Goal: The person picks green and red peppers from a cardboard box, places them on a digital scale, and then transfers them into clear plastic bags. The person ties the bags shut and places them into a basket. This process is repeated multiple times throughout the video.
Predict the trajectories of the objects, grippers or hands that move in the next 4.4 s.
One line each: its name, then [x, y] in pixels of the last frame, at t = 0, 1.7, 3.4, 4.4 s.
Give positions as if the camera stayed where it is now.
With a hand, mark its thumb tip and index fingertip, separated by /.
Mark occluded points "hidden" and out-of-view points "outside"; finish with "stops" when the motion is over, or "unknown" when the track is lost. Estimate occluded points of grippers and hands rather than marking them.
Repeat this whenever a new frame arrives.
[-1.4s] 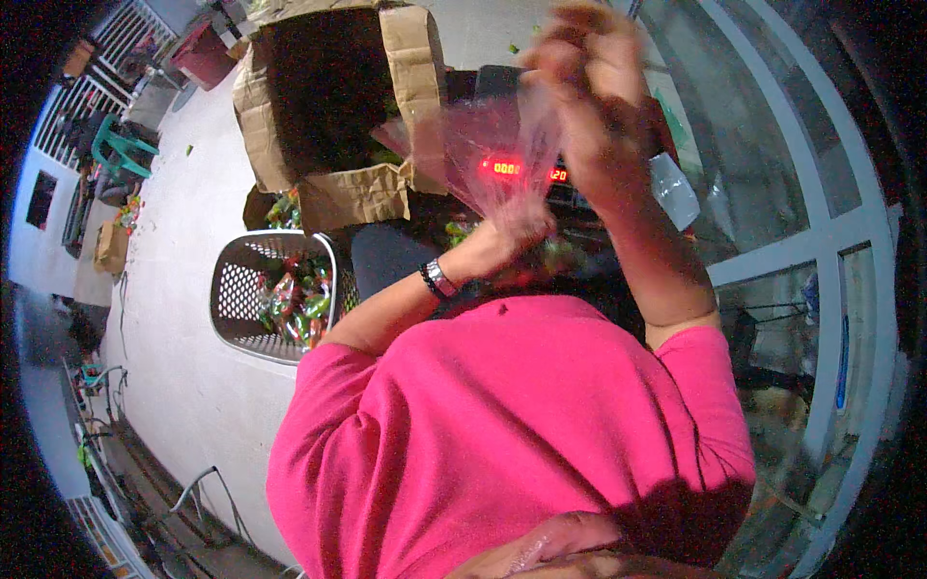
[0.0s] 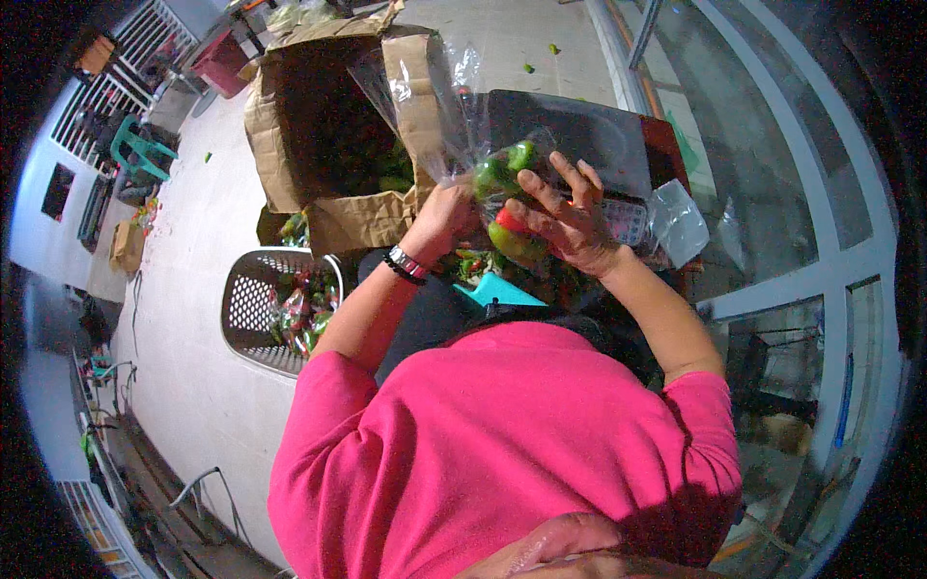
clear plastic bag of peppers: [510, 200] [517, 229] [532, 215] [481, 312]
left hand: [475, 198]/[489, 181] [479, 215]/[485, 217] [483, 200]/[497, 180] [523, 277]/[515, 282]
right hand: [530, 224]/[505, 210] [539, 238]/[514, 209] [540, 224]/[521, 196] [579, 175]/[577, 186]

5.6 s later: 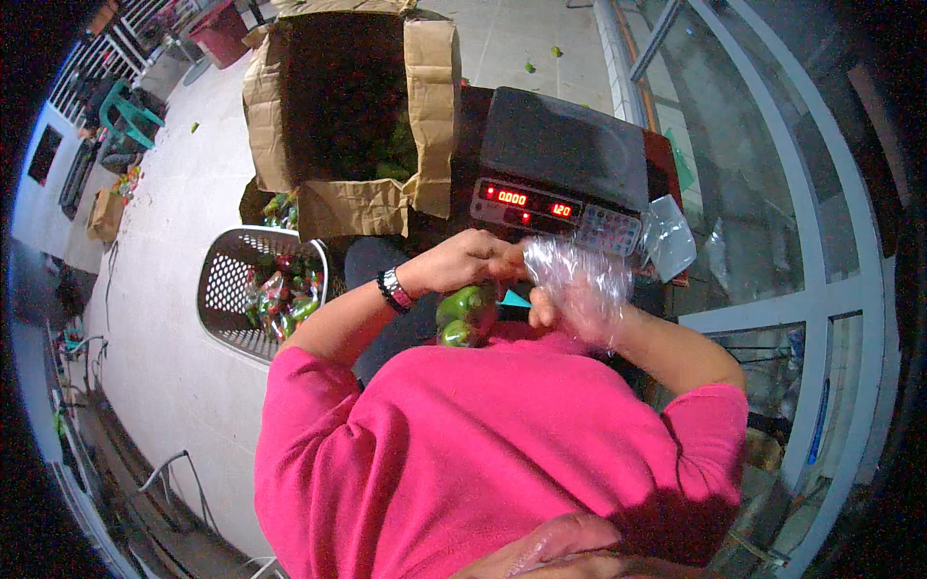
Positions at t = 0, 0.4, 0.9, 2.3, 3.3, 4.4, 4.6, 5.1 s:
clear plastic bag of peppers: [466, 311] [467, 307] [533, 196] [555, 215] [581, 245] [561, 160] [588, 186] [574, 135]
left hand: [513, 275]/[514, 276] [512, 266]/[505, 276] [537, 230]/[523, 176] [571, 177]/[566, 146] [588, 208]/[586, 203] [527, 144]/[526, 150] [546, 153]/[548, 161] [535, 122]/[536, 131]
right hand: [539, 255]/[509, 262] [559, 233]/[544, 224] [560, 87]/[563, 88] [610, 58]/[614, 65] [647, 91]/[647, 109] [546, 191]/[544, 196] [546, 213]/[534, 221] [552, 170]/[546, 182]

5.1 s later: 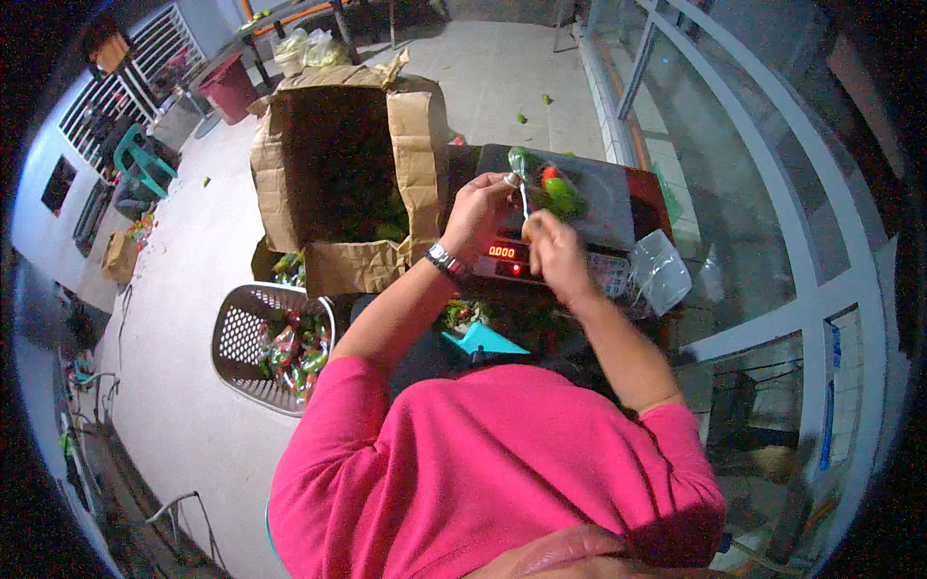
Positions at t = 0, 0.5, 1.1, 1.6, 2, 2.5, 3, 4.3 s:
clear plastic bag of peppers: [550, 188] [538, 214] [516, 259] [529, 180] [519, 184] [515, 202] stops
left hand: [513, 179]/[515, 188] [514, 192]/[507, 196] [509, 208]/[507, 207] [510, 174]/[515, 174] [503, 187]/[503, 190] [499, 208]/[497, 209] [508, 208]/[509, 205] [517, 206]/[515, 207]
right hand: [532, 223]/[528, 235] [543, 186]/[544, 193] [525, 205]/[528, 211] [522, 179]/[525, 179] [515, 190]/[519, 183] [521, 197]/[525, 191] [532, 198]/[529, 185] [533, 192]/[537, 185]

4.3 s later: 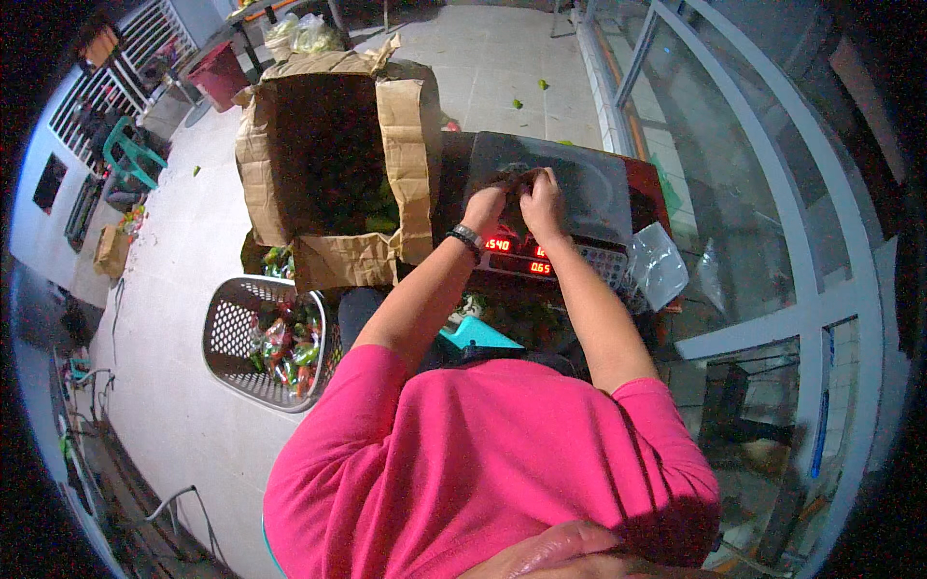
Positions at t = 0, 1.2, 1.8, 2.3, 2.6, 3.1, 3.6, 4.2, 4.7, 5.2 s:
clear plastic bag of peppers: [513, 193] [463, 296] [311, 368] [302, 363] stops
left hand: [508, 196]/[507, 198] [461, 256]/[466, 245] [314, 312]/[311, 304] [422, 196]/[420, 196] [418, 178]/[403, 164] [418, 159]/[398, 136] [375, 136]/[362, 128] [368, 154]/[356, 153] [348, 160]/[357, 166] [418, 236]/[413, 201]
right hand: [525, 182]/[529, 175] [456, 231]/[456, 224] [503, 298]/[504, 282] [498, 305]/[499, 287] [493, 310]/[494, 296] [481, 313]/[483, 303] [503, 310]/[506, 302] [485, 309]/[487, 302] [413, 284]/[413, 272] [437, 223]/[426, 198]

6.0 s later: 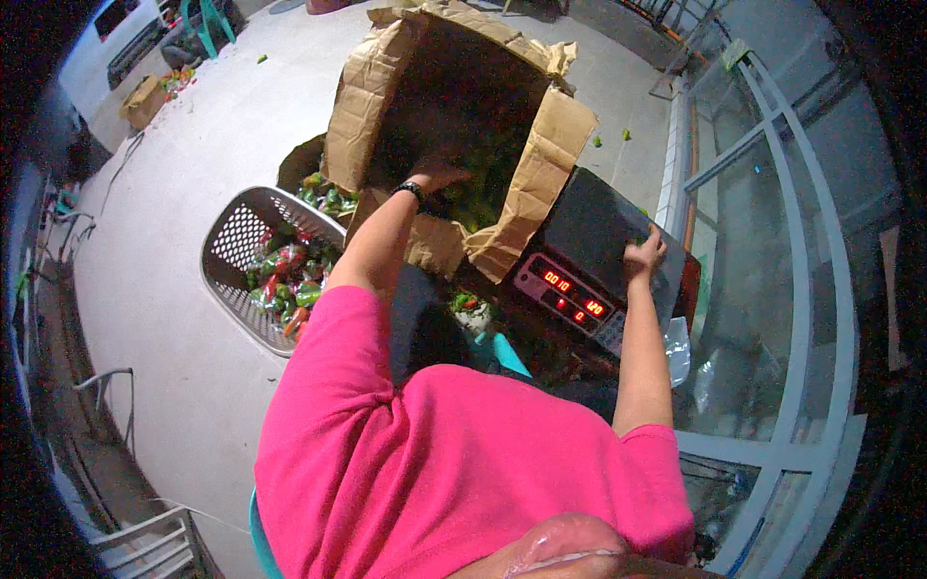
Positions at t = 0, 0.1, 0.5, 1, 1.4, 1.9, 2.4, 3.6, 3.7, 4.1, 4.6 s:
small green pepper: [639, 242] [637, 239] [663, 278] [663, 278] [663, 278] [653, 264] [646, 260] stops
red pepper: hidden hidden [438, 146] [624, 261] [636, 260] [626, 265] stops
green-orange pepper: hidden hidden [431, 191] [565, 299] [594, 258] [610, 253] stops
glossy green pepper: hidden hidden hidden hidden hidden hidden hidden [607, 264] [626, 258] [629, 247] [631, 238]
dark green pepper: hidden hidden hidden hidden hidden hidden hidden [590, 266] [594, 259] [595, 250] [596, 241]
left hand: [463, 174]/[454, 160] [450, 168]/[447, 161] [420, 143]/[441, 136] [581, 269]/[594, 281] [603, 235]/[611, 242] [616, 245]/[624, 222] [580, 280]/[608, 242] [588, 261]/[593, 262] [599, 252]/[598, 247] [628, 220]/[613, 218] [637, 211]/[617, 212]
right hand: [628, 238]/[651, 224] [627, 233]/[649, 217] [506, 236]/[517, 194] [612, 268]/[633, 256] [624, 264]/[643, 255] [643, 265]/[658, 249] [651, 259]/[671, 254] [589, 277]/[618, 239] [611, 263]/[638, 230] [628, 230]/[637, 222] [644, 219]/[636, 225]

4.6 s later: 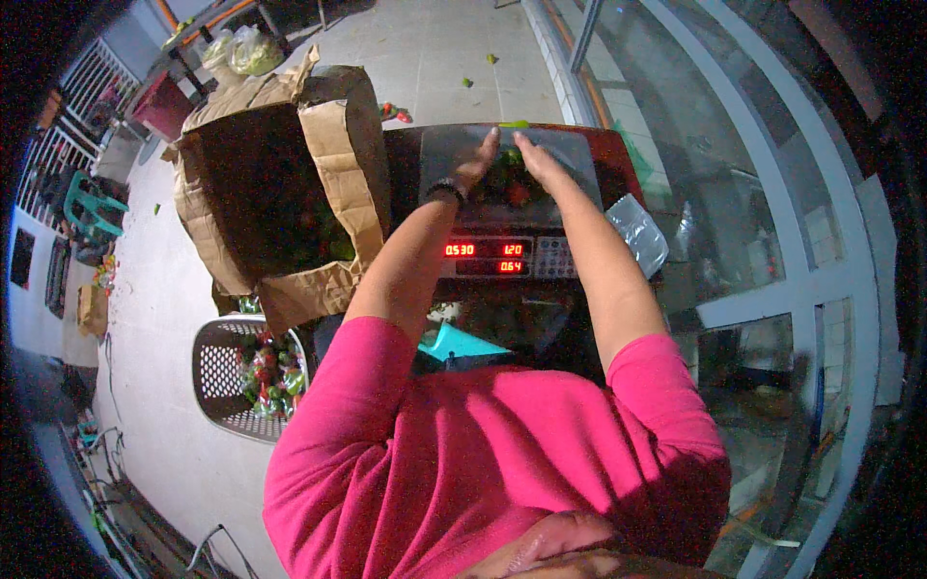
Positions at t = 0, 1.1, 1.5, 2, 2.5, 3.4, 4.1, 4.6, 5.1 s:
empty clear plastic bag: hidden [627, 242] [630, 245] [598, 257] [521, 272] [366, 311] [461, 303] [447, 313] [455, 325]
left hand: [492, 133]/[483, 146] [421, 318]/[420, 304] [421, 314]/[419, 303] [441, 312]/[439, 301] [468, 269]/[485, 259] [261, 299]/[268, 293] [379, 284]/[386, 288] [396, 284]/[419, 293] [439, 288]/[456, 292]
right hand: [512, 133]/[515, 141] [619, 265]/[623, 264] [616, 269]/[621, 273] [604, 260]/[604, 265] [551, 286]/[552, 279] [479, 285]/[466, 271] [535, 267]/[548, 241] [484, 287]/[484, 291] [473, 305]/[458, 264]

